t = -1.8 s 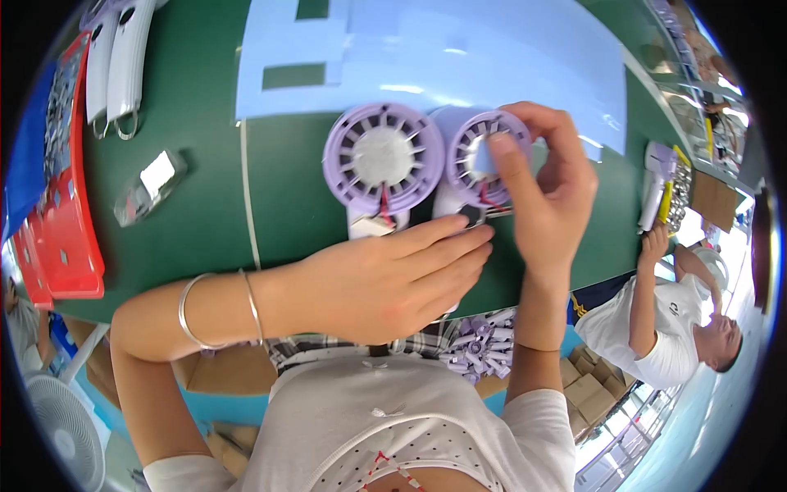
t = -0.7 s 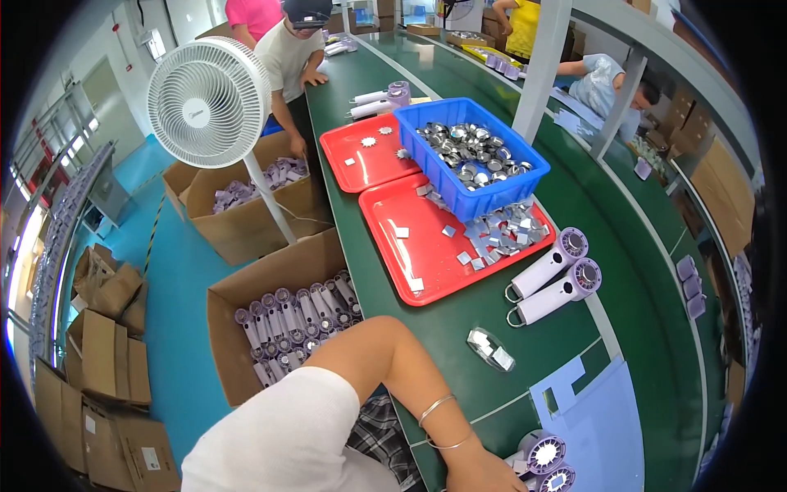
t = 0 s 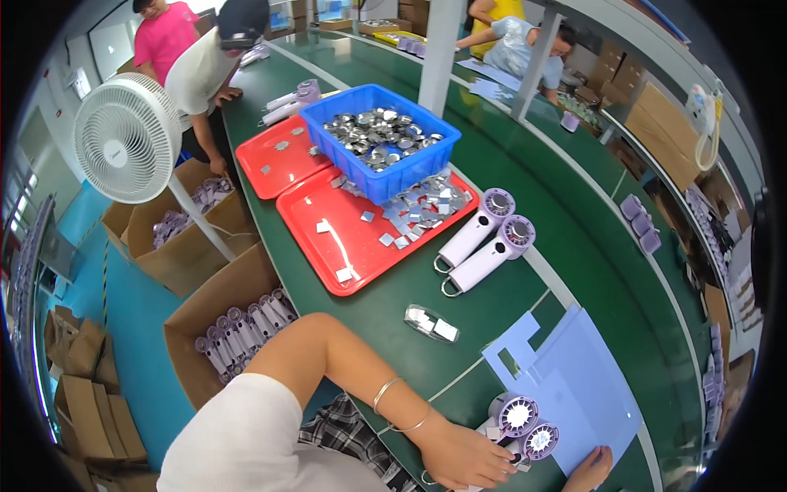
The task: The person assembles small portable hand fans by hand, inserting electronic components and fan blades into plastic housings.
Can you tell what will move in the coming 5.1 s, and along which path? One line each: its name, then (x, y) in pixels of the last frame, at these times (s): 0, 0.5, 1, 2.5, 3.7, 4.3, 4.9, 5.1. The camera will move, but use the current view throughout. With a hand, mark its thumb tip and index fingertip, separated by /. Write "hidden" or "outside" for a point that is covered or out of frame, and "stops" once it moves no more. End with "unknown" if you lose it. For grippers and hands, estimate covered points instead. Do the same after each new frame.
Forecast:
left hand: outside/(499, 485) outside/(500, 487) outside/(494, 488) (465, 488)/(481, 485) (444, 486)/(464, 483) (448, 483)/(467, 482) (444, 479)/(466, 478) (437, 481)/(460, 480)
right hand: (598, 449)/(602, 448) (601, 463)/(608, 454) (615, 471)/(622, 463) (521, 427)/(537, 415) (505, 424)/(521, 414) (510, 422)/(519, 415) (501, 424)/(512, 412) (483, 430)/(502, 416)

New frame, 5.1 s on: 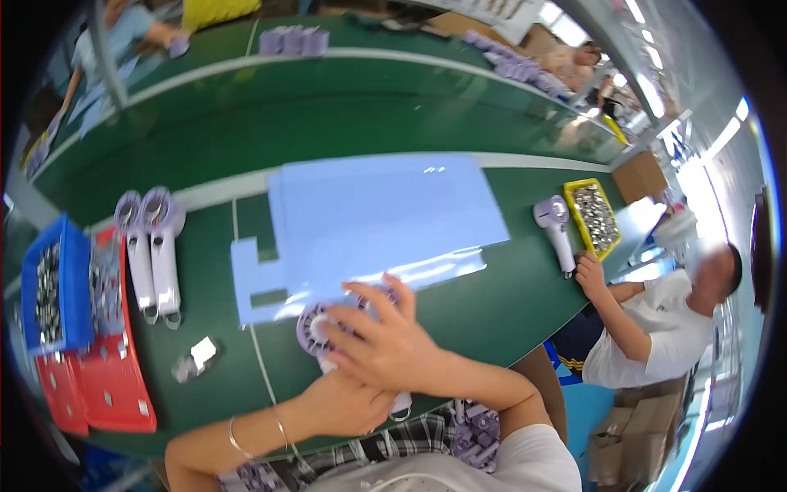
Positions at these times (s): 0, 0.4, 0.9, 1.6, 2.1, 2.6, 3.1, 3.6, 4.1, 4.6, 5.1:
small square metal plate: hidden hidden hidden hidden hidden hidden hidden hidden (190, 312) (384, 314) (376, 314)
left hand: (384, 408)/(395, 386) (397, 392)/(409, 359) (405, 422)/(423, 402) (120, 330)/(110, 316) (118, 325)/(115, 312) (122, 326)/(117, 313) (121, 326)/(116, 319) (121, 326)/(118, 311) (190, 318)/(184, 281) (380, 314)/(386, 270) (368, 305)/(374, 271)
right hand: (337, 354)/(328, 331) (388, 324)/(378, 270) (392, 327)/(404, 255) (403, 324)/(412, 268) (397, 325)/(404, 277) (397, 324)/(404, 278) (398, 323)/(404, 277) (400, 322)/(404, 277) (409, 320)/(416, 284) (385, 321)/(385, 298) (379, 316)/(377, 287)

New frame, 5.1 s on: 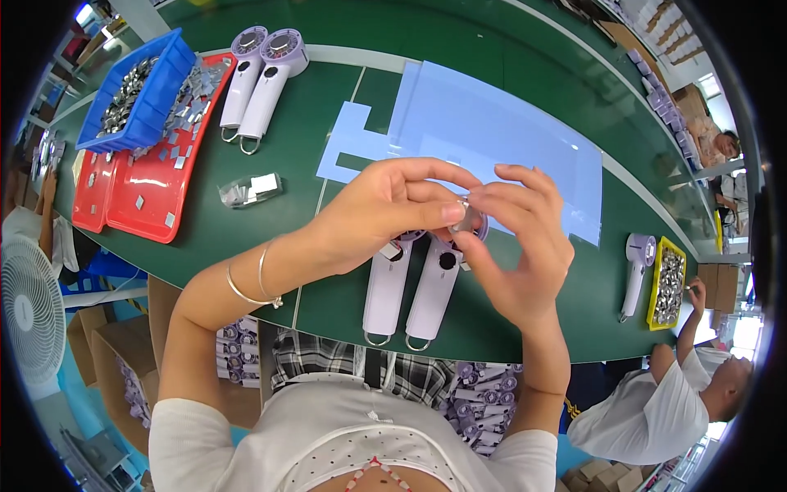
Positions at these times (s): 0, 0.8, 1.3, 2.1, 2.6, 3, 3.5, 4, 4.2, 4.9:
left hand: (459, 208)/(475, 186) (432, 334)/(446, 319) (425, 339)/(446, 319) (417, 329)/(444, 318) (423, 334)/(446, 319) (422, 334)/(444, 319) (418, 334)/(441, 320) (417, 332)/(437, 316) (417, 335)/(436, 320) (410, 344)/(430, 321)
right hand: (458, 232)/(477, 195) (472, 241)/(472, 220) (469, 242)/(469, 224) (437, 260)/(462, 209) (502, 246)/(488, 258) (487, 252)/(484, 246) (486, 248)/(481, 246) (481, 253)/(499, 237) stops

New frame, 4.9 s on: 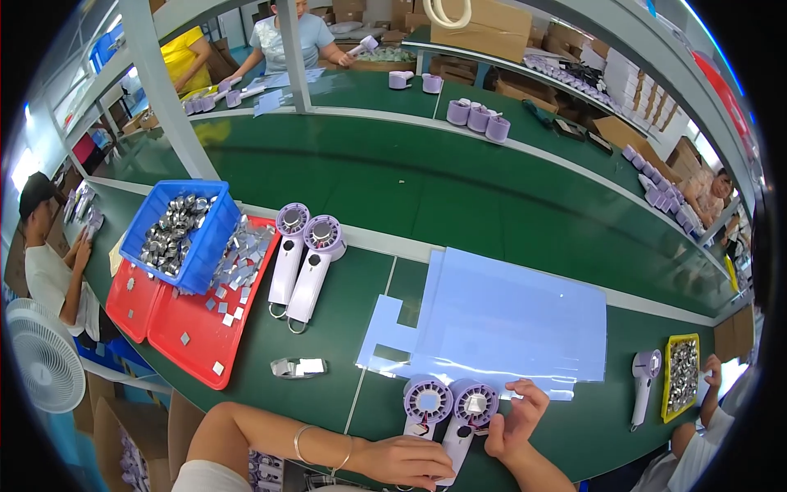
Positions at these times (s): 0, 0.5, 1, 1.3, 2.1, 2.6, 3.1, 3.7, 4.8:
small square metal plate: hidden hidden hidden hidden hidden hidden hidden (467, 398) (435, 401)
left hand: (432, 487)/(449, 470) (419, 485)/(434, 470) (426, 486)/(443, 468) (436, 482)/(450, 468) (444, 477)/(460, 454) (439, 437)/(450, 418) (439, 451)/(458, 421) (428, 433)/(444, 360) (433, 429)/(448, 371)
right hand: (491, 415)/(511, 400) (494, 417)/(512, 397) (495, 416)/(512, 396) (493, 414)/(513, 400) (444, 472)/(448, 462) (464, 457)/(476, 444) (458, 447)/(471, 437) (461, 412)/(470, 390) (447, 414)/(443, 398)

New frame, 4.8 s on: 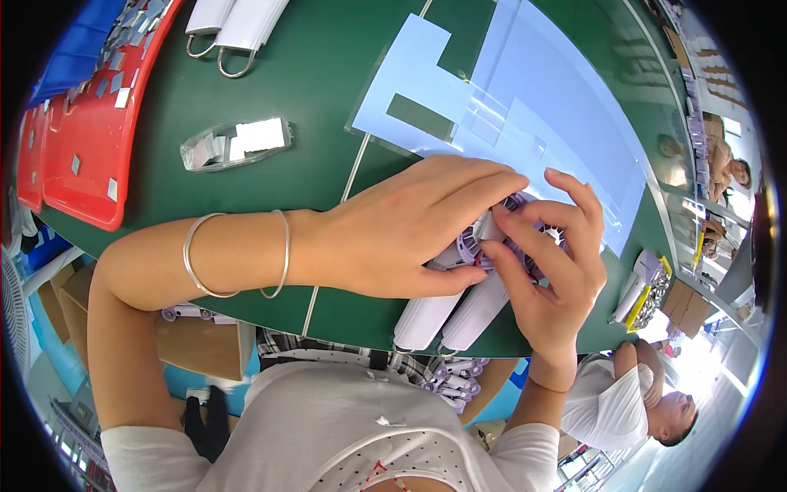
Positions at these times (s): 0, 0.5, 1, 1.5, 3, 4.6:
left hand: (465, 268)/(526, 182) (465, 268)/(528, 181) (457, 263)/(520, 177) (421, 359)/(476, 347) unknown
right hand: (491, 247)/(499, 222) (494, 239)/(497, 219) (495, 271)/(591, 199) (587, 213)/(597, 195) (626, 208)/(625, 207) (550, 245)/(578, 257)

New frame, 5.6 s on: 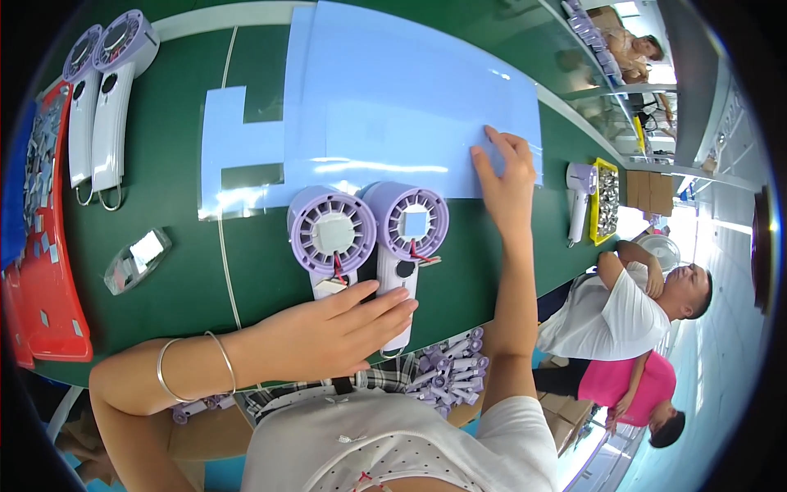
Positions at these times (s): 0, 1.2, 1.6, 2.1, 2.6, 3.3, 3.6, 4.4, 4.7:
small blue square pad: hidden (508, 144) (347, 258) (351, 237) (355, 235) (342, 228) (342, 228) hidden hidden
white square chip with wires: (430, 261) (430, 261) (430, 261) (430, 261) (430, 261) (430, 261) (457, 276) (449, 269) (446, 258)
left hand: (364, 364)/(401, 316) (373, 362)/(416, 315) (375, 358)/(413, 314) (378, 345)/(412, 311) (380, 344)/(416, 310) (365, 361)/(410, 316) (384, 384)/(418, 330) (408, 250)/(408, 243) (390, 271)/(406, 257)
right hand: (475, 152)/(489, 129) (518, 147)/(519, 140) (368, 249)/(375, 221) (375, 228)/(386, 205) (378, 226)/(391, 204) (438, 267)/(462, 213) (439, 269)/(465, 229) (450, 245)/(463, 230) (451, 241)/(455, 226)

